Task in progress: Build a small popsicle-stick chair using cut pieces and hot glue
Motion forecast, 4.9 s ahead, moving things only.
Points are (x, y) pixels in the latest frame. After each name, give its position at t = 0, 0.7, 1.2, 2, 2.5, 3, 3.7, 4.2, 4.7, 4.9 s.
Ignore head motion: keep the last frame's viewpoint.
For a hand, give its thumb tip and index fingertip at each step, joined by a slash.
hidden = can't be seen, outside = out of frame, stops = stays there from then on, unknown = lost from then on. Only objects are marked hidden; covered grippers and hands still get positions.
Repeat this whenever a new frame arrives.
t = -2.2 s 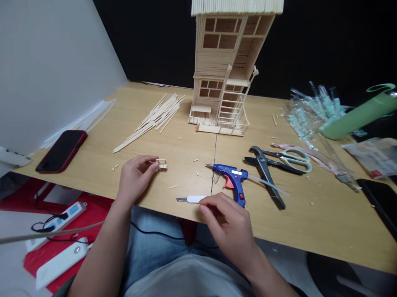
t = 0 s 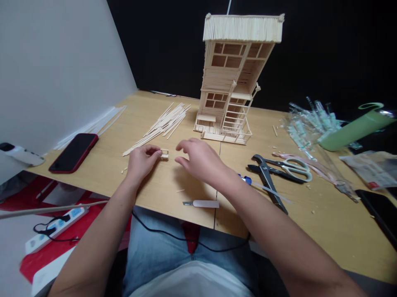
short wooden stick piece: (180, 191) (180, 191) (180, 191) (180, 191) (180, 191) (181, 190) (192, 206) (200, 215) (209, 224) (212, 228)
left hand: (161, 151)/(161, 151) (159, 152)/(160, 153) (158, 152)/(159, 153) (142, 147)/(147, 146) (145, 164)/(149, 166) (178, 189)/(177, 190) (186, 205)/(187, 208) unknown
right hand: (177, 158)/(177, 151) (164, 152)/(164, 153) (162, 151)/(163, 153) unknown

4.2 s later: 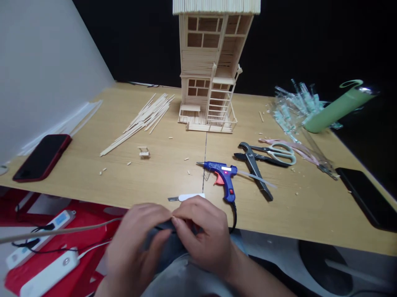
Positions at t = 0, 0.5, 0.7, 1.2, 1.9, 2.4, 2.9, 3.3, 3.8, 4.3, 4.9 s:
short wooden stick piece: (182, 212) (191, 220) (195, 223) (196, 225) (197, 233) (210, 220) (170, 174) (174, 178) (178, 181) (180, 189) (175, 205)
right hand: (180, 217)/(173, 224) (198, 218)/(191, 227) (203, 223)/(198, 234) (207, 220)/(213, 234) (191, 239)/(197, 233) (216, 211)/(216, 224) (243, 185)/(240, 192) (237, 187)/(233, 191) (233, 186)/(231, 188) (211, 202)/(207, 199) (181, 207)/(175, 211)

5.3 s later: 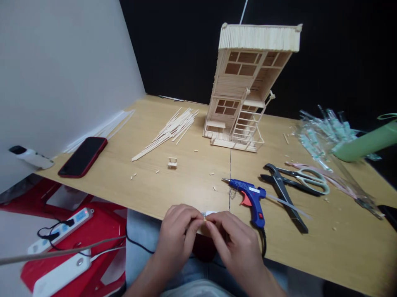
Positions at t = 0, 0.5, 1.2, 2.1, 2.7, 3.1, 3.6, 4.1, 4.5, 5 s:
miniature wooden chair: (172, 163) (172, 163) (172, 163) (172, 162) (173, 162) (177, 166) (204, 186) (212, 189) stops
short wooden stick piece: (205, 219) (188, 208) (171, 168) (171, 168) (175, 173) (180, 175) (207, 196) (216, 198) stops
left hand: (199, 218)/(201, 223) (186, 205)/(188, 210) (164, 166)/(163, 164) (172, 169)/(170, 154) (171, 166)/(173, 154) (179, 173)/(176, 162) (205, 196)/(200, 182) (211, 200)/(207, 185) (206, 202)/(205, 187) (206, 202)/(204, 185)
right hand: (212, 223)/(207, 223) (193, 210)/(190, 209) (174, 168)/(174, 169) (175, 166)/(174, 168) (178, 169)/(178, 171) (185, 176)/(185, 179) (210, 196)/(212, 200) (221, 199)/(223, 203) (220, 199)/(223, 203) (220, 200)/(224, 193)

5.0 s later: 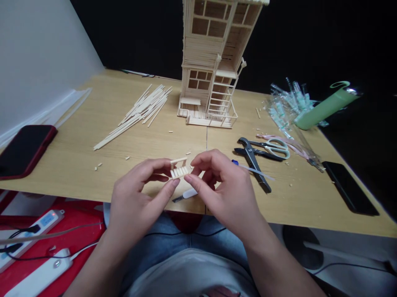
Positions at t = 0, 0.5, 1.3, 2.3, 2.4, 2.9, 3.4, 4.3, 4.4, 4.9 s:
miniature wooden chair: (181, 169) (180, 167) (160, 164) stops
short wooden stick piece: (182, 177) (183, 173) (188, 178) (187, 187) (187, 188) (192, 193) (187, 194) (180, 193) (178, 194) (173, 194)
blue hot glue gun: (234, 163) (234, 163) (234, 163) (234, 163) (234, 163) (234, 163) (234, 163) (223, 167) (225, 164) (238, 192)
left hand: (175, 181)/(171, 165) (178, 178)/(173, 164) (153, 174)/(146, 162) (186, 184)/(183, 189) (185, 185)/(183, 190) (193, 192)/(189, 191) (191, 196)/(189, 199) (184, 194)/(179, 197) (181, 194)/(176, 199) (177, 194)/(173, 196)
right hand: (187, 177)/(190, 169) (192, 175)/(182, 176) (196, 179)/(190, 180) (212, 185)/(208, 184) (226, 177)/(227, 182) (189, 200)/(191, 205) (206, 188)/(206, 195) (221, 177)/(228, 178) (226, 178)/(229, 179) (228, 215)/(215, 212)

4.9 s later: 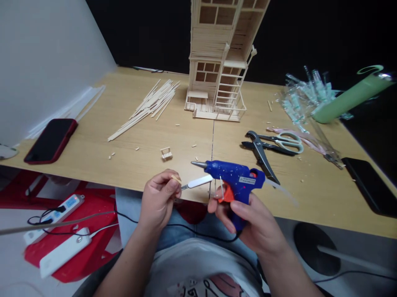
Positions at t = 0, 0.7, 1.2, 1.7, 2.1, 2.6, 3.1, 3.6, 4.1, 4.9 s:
short wooden stick piece: (177, 179) (179, 180) (177, 181) (175, 182) (172, 182) (170, 179) (157, 170) (168, 167) (172, 172) (170, 172)
blue hot glue gun: (239, 178) (235, 195) (233, 196) (235, 200) (232, 197) (232, 195) (241, 157) (245, 156) stops
left hand: (180, 179)/(177, 182) (182, 182)/(179, 183) (180, 183)/(178, 182) (177, 185)/(174, 184) (175, 184)/(171, 183) (174, 180)/(170, 180) (159, 169)/(160, 173) (169, 166)/(168, 172) (171, 167)/(174, 181) (168, 168)/(172, 187)
right hand: (228, 199)/(216, 197) (218, 209)/(213, 213) (216, 210)/(214, 216) (216, 213)/(211, 216) (215, 211)/(218, 227) (214, 208)/(214, 217) (232, 167)/(238, 176) (235, 160)/(237, 159) (181, 175)/(178, 178) (176, 175)/(175, 175)

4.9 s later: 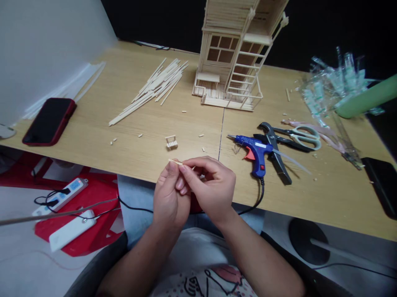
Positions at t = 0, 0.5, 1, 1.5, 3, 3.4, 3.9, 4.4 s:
short wooden stick piece: (176, 163) (179, 158) (175, 151) (174, 149) stops
left hand: (175, 158)/(177, 179) (178, 166)/(174, 162) (172, 155)/(164, 135) (174, 151)/(168, 134) (173, 149)/(171, 140) stops
right hand: (183, 166)/(182, 166) (181, 157)/(181, 156) (178, 149)/(179, 150) (177, 148)/(178, 149) stops

